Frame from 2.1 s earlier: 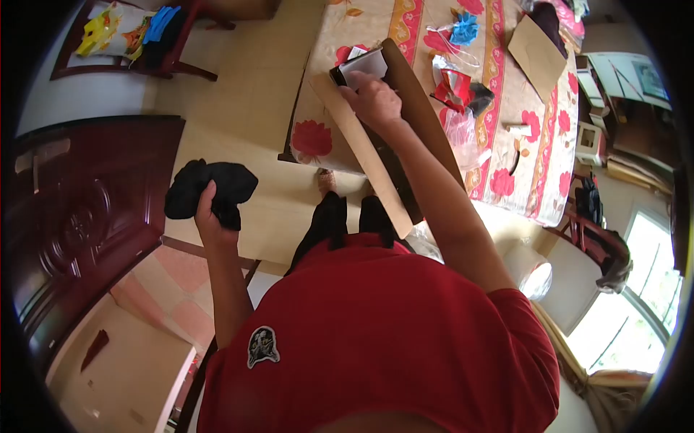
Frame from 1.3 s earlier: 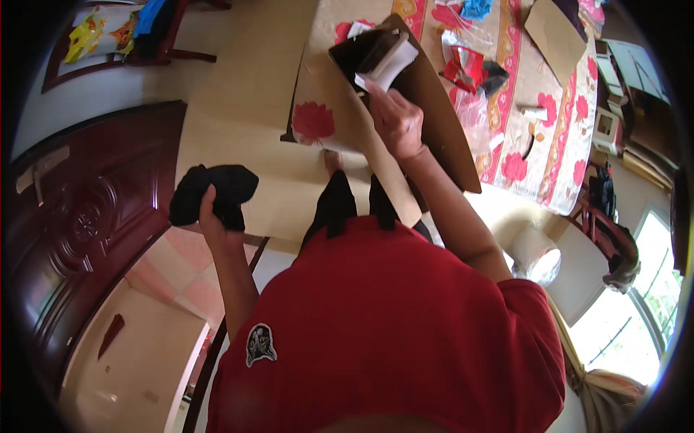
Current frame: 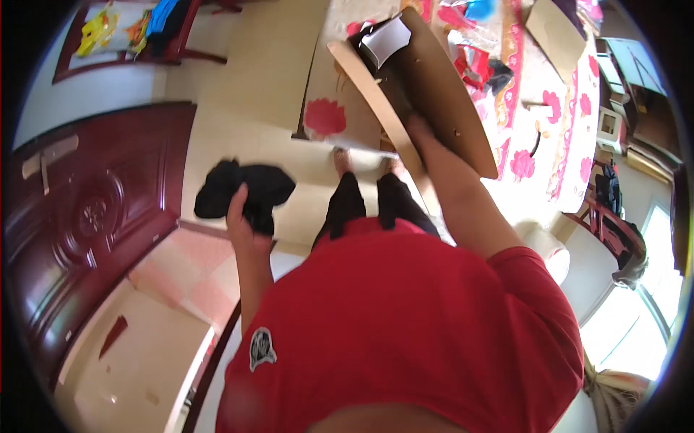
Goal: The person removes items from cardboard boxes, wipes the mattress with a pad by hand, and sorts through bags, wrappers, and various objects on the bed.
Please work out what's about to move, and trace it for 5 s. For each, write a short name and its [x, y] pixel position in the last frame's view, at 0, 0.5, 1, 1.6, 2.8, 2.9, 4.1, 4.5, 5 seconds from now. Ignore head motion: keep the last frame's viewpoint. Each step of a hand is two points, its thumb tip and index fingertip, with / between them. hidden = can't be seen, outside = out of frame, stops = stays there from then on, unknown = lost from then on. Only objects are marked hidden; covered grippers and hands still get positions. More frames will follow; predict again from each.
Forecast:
black cloth: [245, 192] [242, 208] [271, 144] [322, 137] [330, 128] [327, 128] [589, 201] [548, 189] [486, 182]
green ribbon: hidden hidden [483, 102] hidden [489, 85] stops
left hand: [243, 188]/[246, 174] [232, 207]/[238, 190] [271, 148]/[273, 120] [334, 166]/[348, 137] [271, 108]/[289, 92] [263, 107]/[279, 93] [433, 158]/[434, 148] [398, 148]/[396, 140] [417, 143]/[365, 104]
right hand: [402, 127]/[408, 121] [396, 117]/[396, 115] [571, 124]/[563, 104] [505, 118]/[521, 86] [393, 135]/[396, 128] [393, 137]/[396, 128] [616, 219]/[614, 200] [552, 185]/[546, 179] [492, 169]/[490, 162]

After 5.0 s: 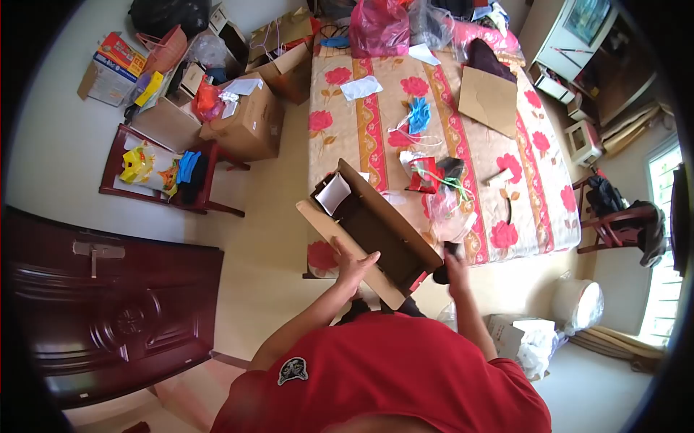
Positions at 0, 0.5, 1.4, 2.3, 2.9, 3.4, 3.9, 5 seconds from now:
black cloth: [447, 265] [415, 268] hidden hidden hidden hidden hidden hidden
red cardboard gift box: [371, 232] [356, 240] hidden [277, 284] [281, 273] [277, 285] [285, 267] [332, 238]
clear plastic bag: hidden [386, 223] [386, 223] [386, 223] [433, 198] stops
white translucent plastic bag: hidden hidden [363, 206] [363, 206] [363, 206] [366, 204] [410, 176] [393, 199]
left hand: [374, 255]/[332, 237] [343, 253]/[337, 250] unknown
right hand: [447, 253]/[446, 248] [415, 263]/[413, 262] unknown

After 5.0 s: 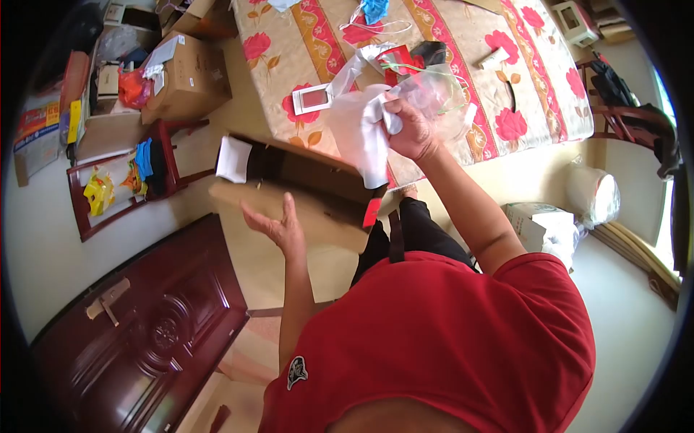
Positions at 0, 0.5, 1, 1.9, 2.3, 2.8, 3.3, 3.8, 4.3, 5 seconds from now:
white translucent plastic bag: [360, 128] [314, 155] [293, 171] [257, 219] [260, 219] [223, 327] [272, 331] [306, 315] [250, 353] [142, 293]
left hand: [291, 197]/[240, 205] [300, 214]/[263, 207] [300, 190]/[287, 177] [258, 242]/[246, 223] [250, 229]/[247, 214] [247, 261]/[243, 239] [252, 304]/[261, 283] [271, 318]/[278, 293] [235, 352]/[229, 337] [168, 318]/[167, 309]
right hand: [392, 106]/[378, 96] [322, 133]/[314, 130] [293, 161]/[287, 163] [379, 52]/[372, 51] [413, 102]/[406, 97] [237, 259]/[221, 253] [320, 306]/[320, 301] outside outside [160, 283]/[160, 280]

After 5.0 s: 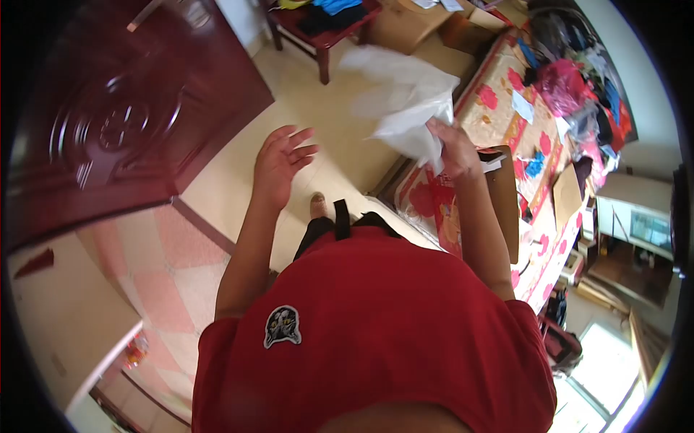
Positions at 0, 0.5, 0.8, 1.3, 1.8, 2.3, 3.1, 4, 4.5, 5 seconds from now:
white translucent plastic bag: [410, 103] [390, 48] [424, 6] outside outside outside hidden hidden hidden hidden
left hand: [290, 139]/[298, 130] [407, 64]/[386, 26] [427, 11]/[420, 11] outside outside outside outside outside [441, 3]/[443, 1] [493, 40]/[493, 42]
right hand: [414, 130]/[407, 125] [401, 53]/[396, 40] [417, 20]/[420, 6] outside outside outside outside [475, 4]/[472, 3] [502, 68]/[499, 67] [511, 129]/[514, 140]

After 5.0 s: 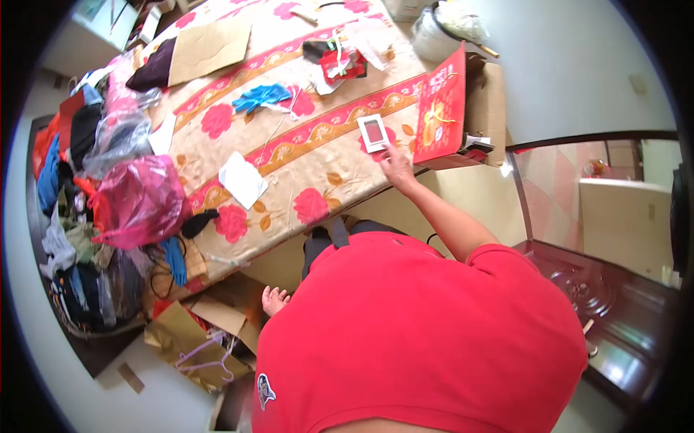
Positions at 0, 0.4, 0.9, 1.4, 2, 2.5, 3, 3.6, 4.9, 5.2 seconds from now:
red cardboard gift box: [458, 110] [463, 110] [452, 111] [447, 109] [448, 111] [451, 113] [443, 105] [257, 108] [179, 277] [178, 274]
left hand: [274, 291]/[266, 288] [248, 270]/[242, 265] [285, 259]/[278, 254] [290, 233]/[284, 227] [299, 229]/[294, 224] [316, 237]/[308, 233] [304, 240]/[299, 235] [257, 201]/[235, 187] [190, 287]/[195, 285] [185, 292]/[188, 283]
right hand: [383, 160]/[383, 145] [464, 132]/[486, 120] [473, 132]/[492, 132] [472, 131]/[474, 135] [471, 131]/[475, 136] [470, 132]/[473, 136] [462, 129]/[466, 134] [293, 143]/[292, 139] [233, 203]/[228, 190] [315, 180]/[316, 178]

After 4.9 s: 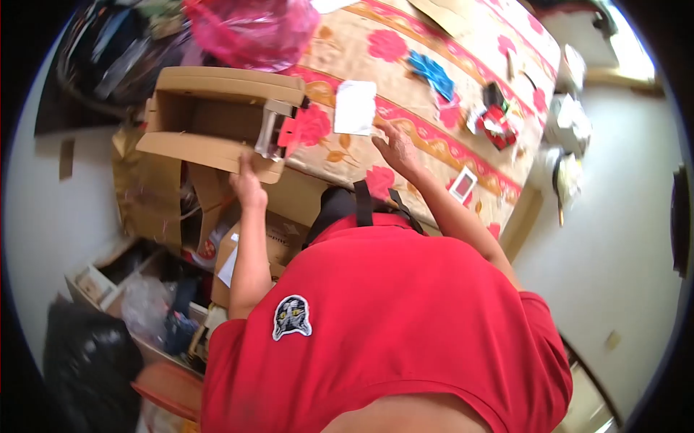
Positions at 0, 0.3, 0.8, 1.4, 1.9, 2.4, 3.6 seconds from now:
flat cardboard sheet: [442, 15] [442, 15] [442, 15] [442, 15] [442, 15] [451, 1] outside
white lined paper sheet: [356, 107] [356, 107] [356, 107] [413, 116] stops
left hand: [244, 154]/[246, 153] [245, 159]/[246, 146] [343, 159]/[326, 155] [438, 134]/[436, 127] [363, 51]/[352, 43] stops
right hand: [376, 140]/[379, 125] [417, 182]/[416, 179] [448, 185]/[447, 181] [466, 158]/[464, 155] [461, 57]/[460, 56] outside [488, 78]/[495, 72]

